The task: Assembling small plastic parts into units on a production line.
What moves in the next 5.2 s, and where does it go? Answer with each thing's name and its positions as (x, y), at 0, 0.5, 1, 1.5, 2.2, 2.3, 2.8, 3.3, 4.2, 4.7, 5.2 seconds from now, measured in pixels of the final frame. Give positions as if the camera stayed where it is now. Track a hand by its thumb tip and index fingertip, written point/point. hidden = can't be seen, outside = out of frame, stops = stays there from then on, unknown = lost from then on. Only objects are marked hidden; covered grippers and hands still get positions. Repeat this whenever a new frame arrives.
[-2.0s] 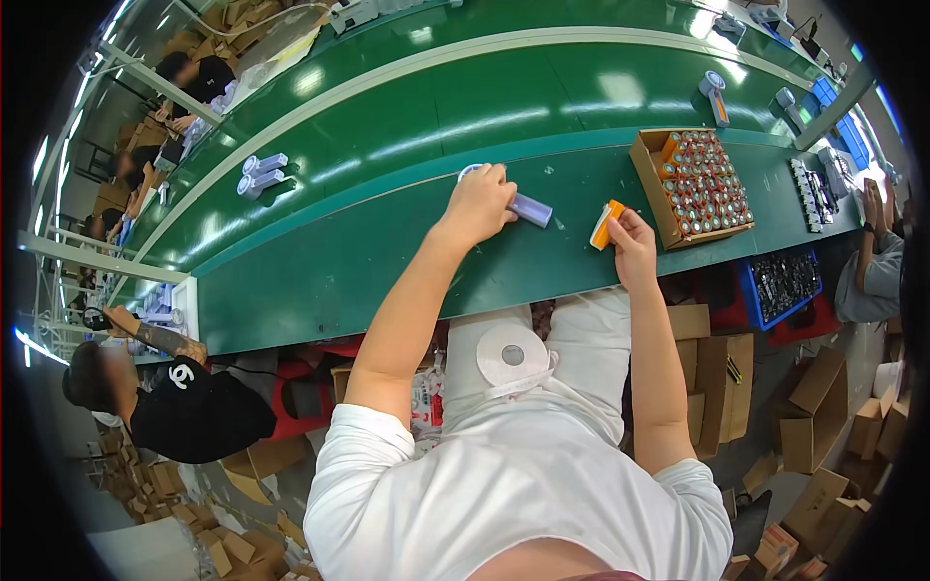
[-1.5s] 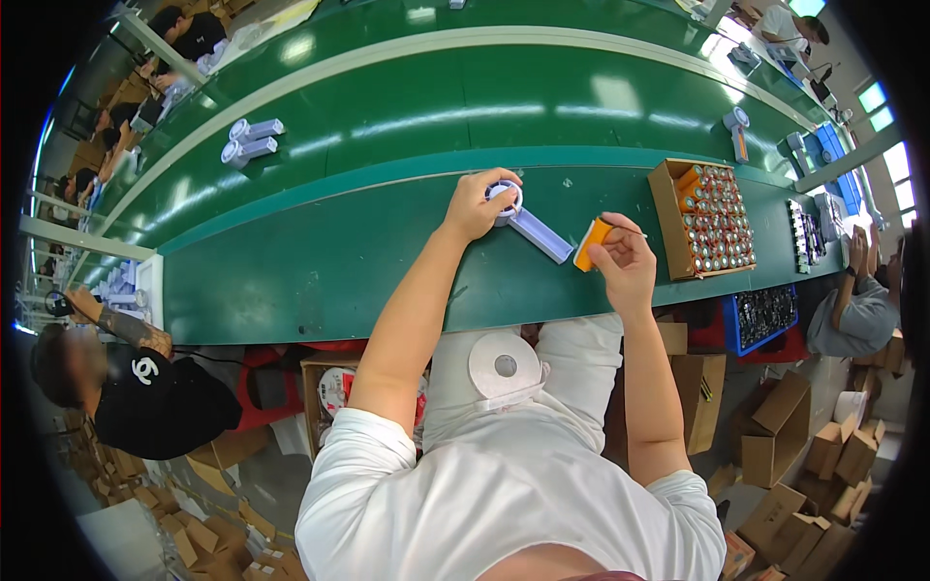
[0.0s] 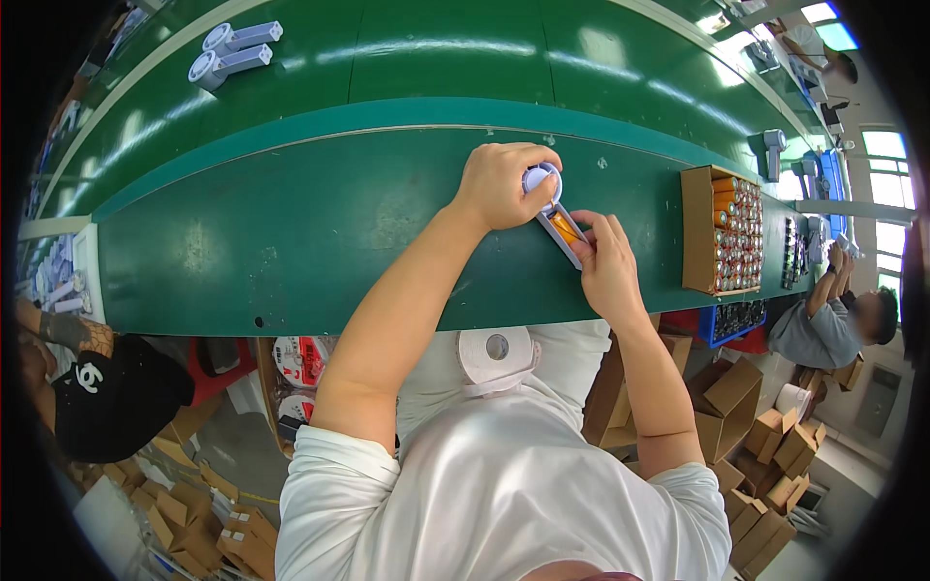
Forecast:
lavender handheld fan housing: (557, 215) (563, 109) (795, 197) stops
orange battery: (567, 231) (522, 89) hidden hidden hidden hidden hidden hidden hidden hidden hidden
lavender handheld fan housing: (240, 38) (240, 38) (240, 38) (308, 36) (569, 200) (569, 200) (569, 200) (521, 174) (480, 183) (489, 190) (543, 181)
lavender handheld fan housing: (227, 64) (227, 64) (227, 64) (274, 57) (438, 203) (371, 209) (340, 207) stops
orange battery: hidden hidden hidden hidden hidden hidden (716, 221) (603, 237) (584, 229) (600, 241) (600, 241)
orange battery: hidden hidden hidden hidden hidden hidden hidden hidden (653, 244) (731, 215) hidden
left hand: (553, 180)/(554, 169) (514, 133)/(477, 90) (358, 20)/(335, 7) (329, 65)/(322, 60) (427, 264)/(417, 254) (397, 263)/(381, 254) (529, 285)/(519, 247) (501, 216)/(491, 193) (589, 255)/(603, 213) (504, 242)/(464, 203) (557, 316)/(573, 293)
right hand: (577, 241)/(577, 212) (636, 215)/(636, 220) (625, 210)/(626, 215) (619, 206)/(621, 212) (717, 211)/(719, 203) (708, 205)/(710, 192) (737, 213)/(731, 203) (631, 229)/(640, 207) (670, 239)/(655, 230) (739, 214)/(750, 208) (637, 262)/(641, 259)

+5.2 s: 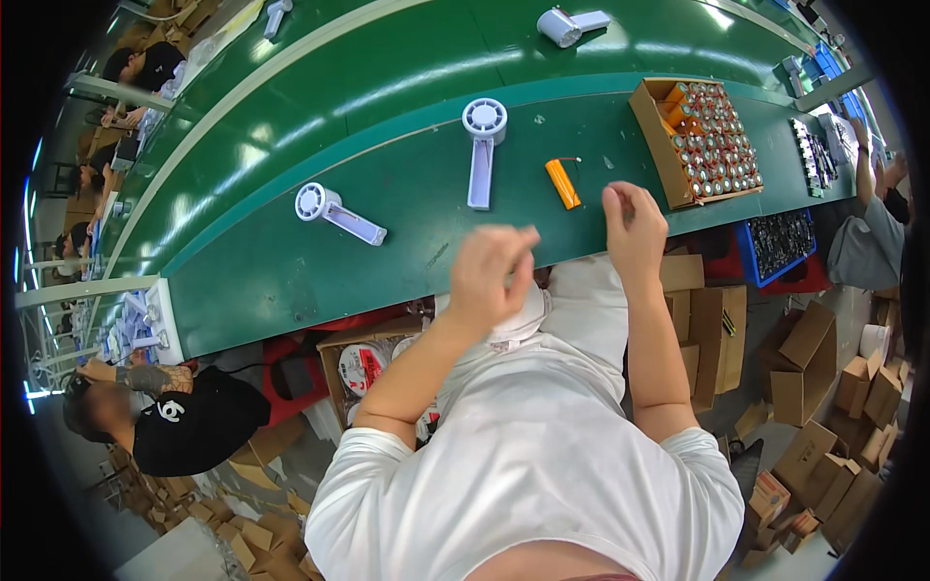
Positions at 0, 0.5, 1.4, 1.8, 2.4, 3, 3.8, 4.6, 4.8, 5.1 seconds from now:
orange battery: (562, 183) (576, 201) (583, 231) (566, 325) (567, 309) (605, 264) (585, 323) (588, 290) (561, 289) (618, 270)
white tape roll: (519, 309) (510, 299) (431, 277) (459, 269) (379, 259) (524, 265) (557, 290) (487, 235) (495, 236) (491, 245)
left hand: (530, 260)/(528, 232) (542, 328)/(533, 295) (460, 330)/(385, 229) (516, 356)/(432, 240) (353, 291)/(373, 245) (513, 313)/(514, 212) (519, 351)/(556, 252) (526, 284)/(482, 205) (535, 296)/(513, 217) (539, 306)/(520, 229)
right hand: (603, 193)/(610, 190) (561, 203)/(573, 183) (540, 233)/(544, 212) (502, 309)/(511, 292) (557, 313)/(559, 303) (595, 268)/(603, 245) (571, 342)/(568, 320) (582, 288)/(584, 263) (557, 294)/(571, 267) (604, 272)/(616, 243)

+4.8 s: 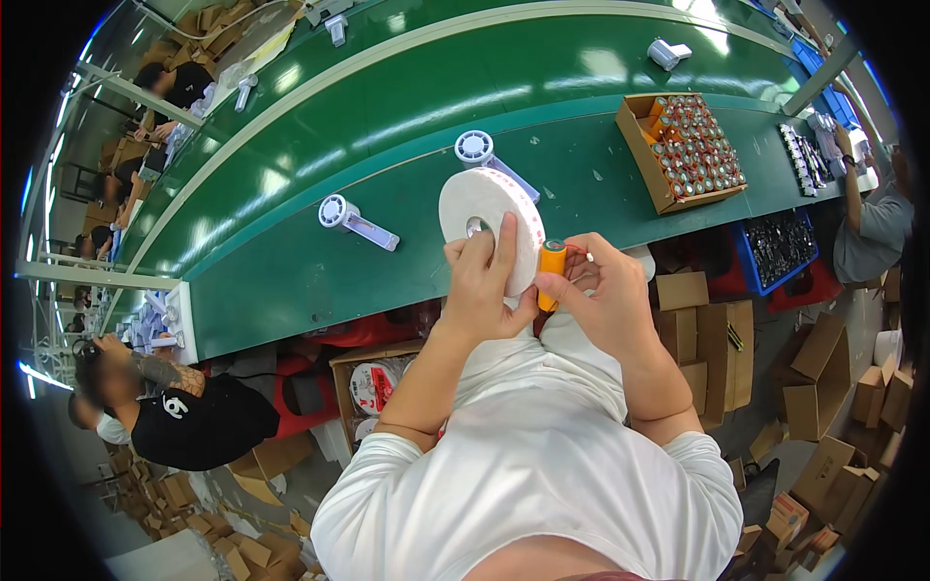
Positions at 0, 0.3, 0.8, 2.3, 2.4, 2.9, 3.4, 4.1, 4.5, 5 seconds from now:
lavender handheld fan housing: (491, 163) (491, 163) (491, 163) (501, 172) (502, 178) (497, 181) (492, 180) (489, 176) (487, 177) (481, 168)
orange battery: (549, 275) (596, 250) (647, 211) (582, 210) (569, 208) (513, 192) (504, 192) (509, 192) (509, 192) (521, 185)
white tape roll: (491, 232) (489, 241) (515, 282) (484, 323) stops
left hand: (529, 289)/(505, 211) (533, 299)/(512, 223) (542, 344)/(554, 275) (495, 150)/(490, 135) (493, 151)/(493, 142) (489, 154)/(500, 150) (487, 154)/(499, 149) (488, 157)/(500, 150) (486, 156)/(496, 149) (480, 152)/(490, 144)
right hand: (546, 279)/(559, 256) (583, 252)/(595, 230) (658, 214)/(656, 199) (588, 201)/(586, 182) (571, 199)/(568, 179) (518, 202)/(513, 177) (508, 203)/(503, 185) (518, 195)/(510, 179) (517, 199)/(510, 183) (531, 186)/(524, 171)

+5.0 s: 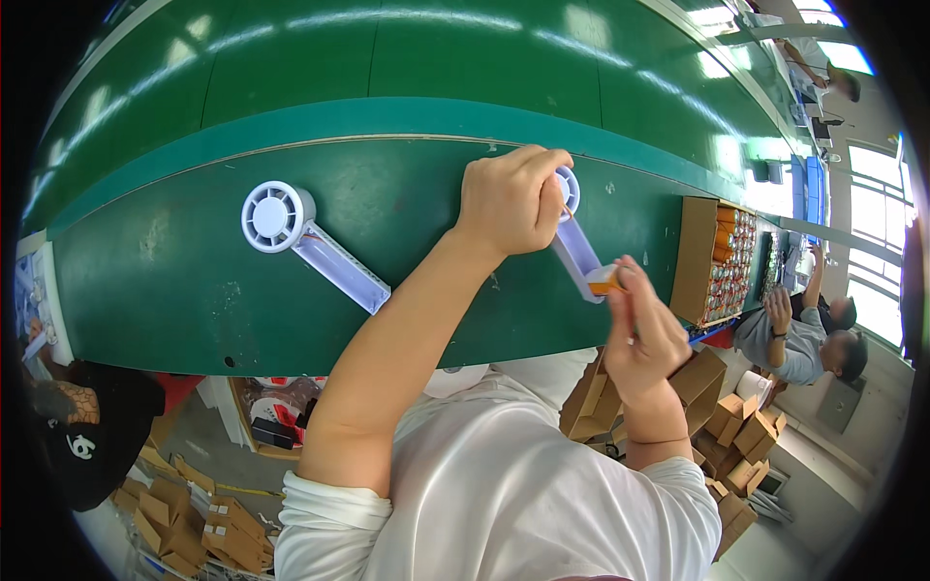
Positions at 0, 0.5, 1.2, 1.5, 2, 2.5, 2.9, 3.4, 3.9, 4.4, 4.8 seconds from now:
lavender handheld fan housing: (570, 235) (590, 240) (673, 143) (810, 148) (825, 402) stops
lavender handheld fan housing: (310, 244) (310, 244) (310, 244) (310, 244) (310, 244) (309, 197) (519, 238) (494, 238) (516, 260) stops
orange battery: (606, 282) (584, 275) (699, 172) (804, 166) (816, 407) stops
white tape roll: (455, 375) (455, 375) (455, 375) (455, 375) (455, 375) (455, 375) (455, 375) (455, 375) (455, 375) (455, 375) (440, 348)
orange battery: hidden hidden hidden hidden hidden hidden hidden hidden (712, 303) (532, 434) (572, 417)
left hand: (559, 186)/(574, 177) (557, 187)/(572, 176) (559, 163)/(553, 111) (532, 152)/(547, 129) (549, 192)/(570, 176) (303, 188)/(254, 159) (536, 247)/(515, 184) (462, 371)/(467, 355) (513, 307)/(500, 268) (511, 428)/(517, 422) (473, 366)/(466, 335)
right hand: (611, 281)/(618, 265) (573, 262)/(573, 239) (609, 177)/(612, 151) (639, 125)/(658, 101) (720, 205)/(734, 203) (723, 244)/(722, 242) (707, 198)/(703, 185) (706, 189)/(710, 180) (740, 302)/(726, 272) (534, 435)/(530, 419) (580, 418)/(561, 398)

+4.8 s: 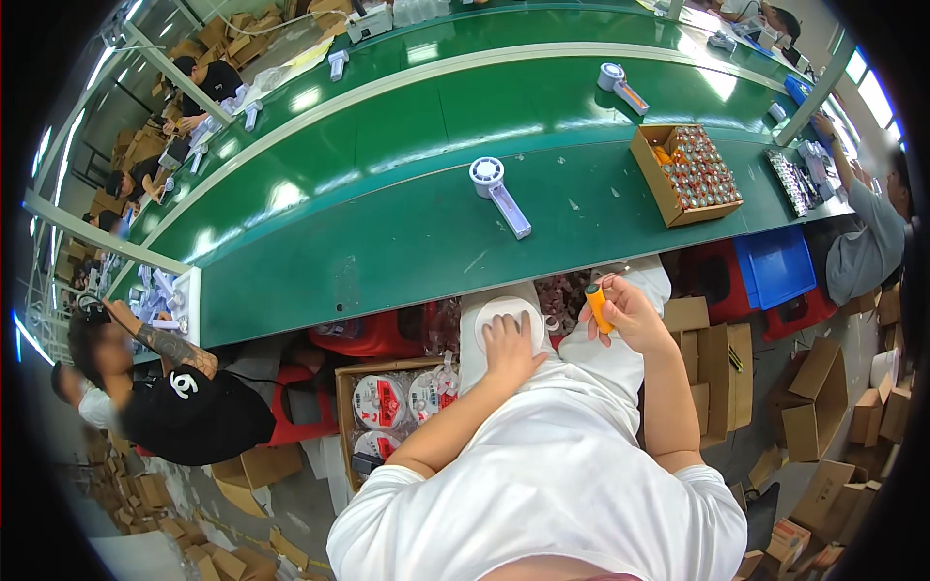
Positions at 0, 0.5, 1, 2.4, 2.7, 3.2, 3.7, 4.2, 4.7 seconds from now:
white tape roll: (509, 327) (516, 308) (509, 281) (527, 281) (525, 274) (524, 282) (515, 276) (464, 272) (515, 248)
orange battery: (599, 309) (658, 283) (592, 313) (591, 294) (581, 306) (565, 326) (575, 350) (633, 278) (589, 272)
left hand: (543, 346)/(527, 314) (551, 351)/(512, 283) (560, 336)/(496, 257) (572, 334)/(520, 261) (538, 294)/(504, 248) (491, 276)/(508, 243) (536, 296)/(490, 250) (469, 280)/(456, 242) (557, 286)/(510, 216)
right hand: (600, 300)/(586, 299) (646, 283)/(635, 284) (555, 311)/(561, 310) (552, 299)/(567, 309) (543, 311)/(562, 317) (545, 330)/(560, 325) (554, 330)/(569, 326) (617, 279)/(621, 263) (584, 281)/(591, 250)

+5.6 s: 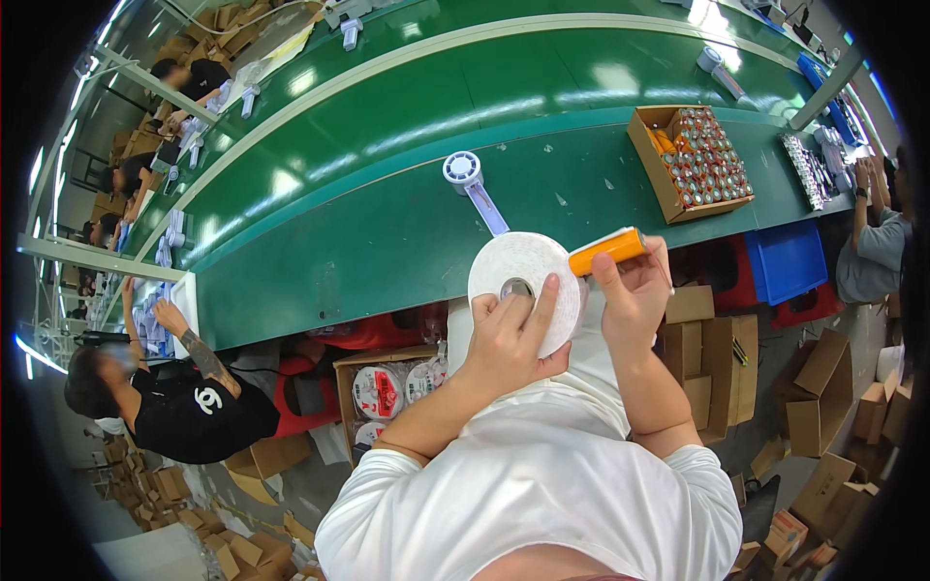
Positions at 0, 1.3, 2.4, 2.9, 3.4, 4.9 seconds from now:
lavender handheld fan housing: (474, 190) (486, 182) (480, 196) (479, 197) (484, 192) (582, 56)
white tape roll: (523, 292) (498, 333) stops
orange battery: (606, 253) (604, 209) (508, 213) (514, 222) (509, 212) (587, 70)
left hand: (560, 342)/(554, 275) (487, 200)/(484, 190) (481, 175)/(494, 172) (481, 179)/(492, 173) (471, 170)/(484, 163) (481, 156)/(480, 146)
right hand: (597, 259)/(620, 241) (603, 206)/(610, 193) (514, 227)/(500, 199) (533, 230)/(509, 207) (526, 225)/(521, 206) (688, 105)/(688, 100)

